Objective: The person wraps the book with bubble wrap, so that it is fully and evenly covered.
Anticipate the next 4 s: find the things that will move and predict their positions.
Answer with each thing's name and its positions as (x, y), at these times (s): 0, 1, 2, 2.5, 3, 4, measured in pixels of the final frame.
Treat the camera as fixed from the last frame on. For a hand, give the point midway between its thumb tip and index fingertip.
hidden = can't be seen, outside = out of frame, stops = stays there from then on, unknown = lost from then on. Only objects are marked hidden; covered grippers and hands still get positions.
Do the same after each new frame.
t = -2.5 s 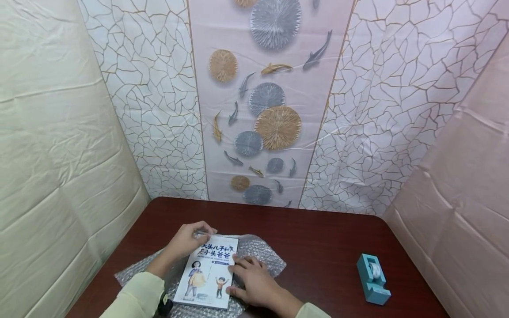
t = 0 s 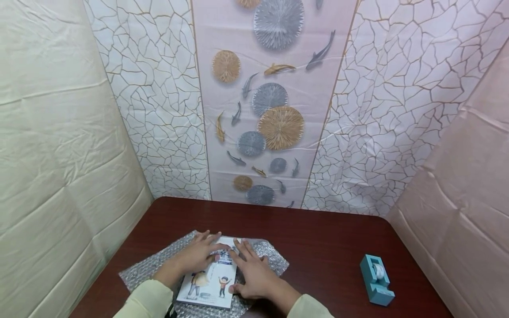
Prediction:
left hand: (230, 249) (231, 249) (230, 251) (229, 252) (221, 258) (207, 275)

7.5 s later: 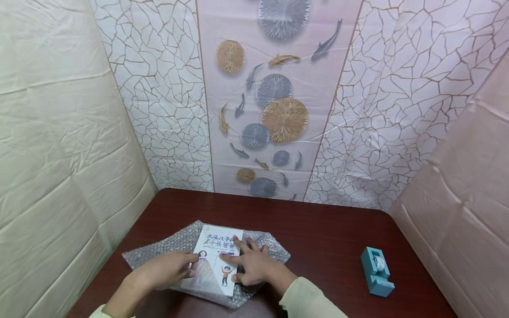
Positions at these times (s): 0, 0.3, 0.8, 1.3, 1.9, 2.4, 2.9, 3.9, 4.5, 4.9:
left hand: (202, 272) (204, 272) (212, 268) (213, 257) (218, 251) (221, 247) (221, 248) (222, 251) stops

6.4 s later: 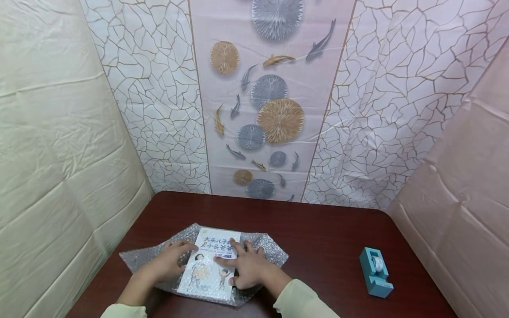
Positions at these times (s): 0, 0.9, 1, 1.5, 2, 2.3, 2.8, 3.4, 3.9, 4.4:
clear bubble wrap sheet: (208, 265) (207, 265) (207, 265) (207, 265) (207, 265) (207, 265) (210, 265) (215, 265) (221, 265) (220, 266)
left hand: (195, 257) (186, 254) (184, 254) (181, 254) (180, 253) (179, 248) (162, 231) (185, 232) (182, 236) (187, 240)

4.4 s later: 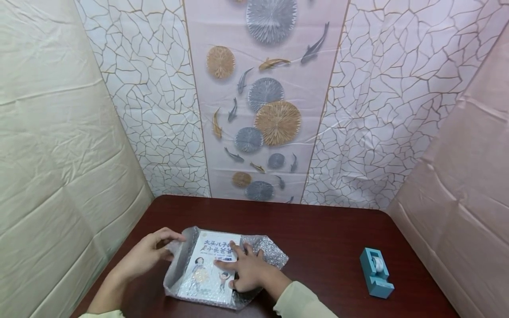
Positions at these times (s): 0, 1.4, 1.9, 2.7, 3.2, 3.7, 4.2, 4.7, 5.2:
left hand: (186, 243) (208, 245) (218, 250) (229, 260) (233, 262) stops

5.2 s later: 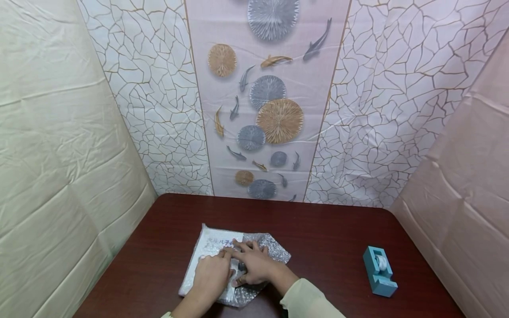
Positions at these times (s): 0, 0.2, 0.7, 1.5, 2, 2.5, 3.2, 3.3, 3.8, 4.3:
left hand: (237, 260) (236, 260) (236, 263) (229, 271) (217, 277) (220, 262) (236, 252) (239, 252) (244, 253) (245, 256)

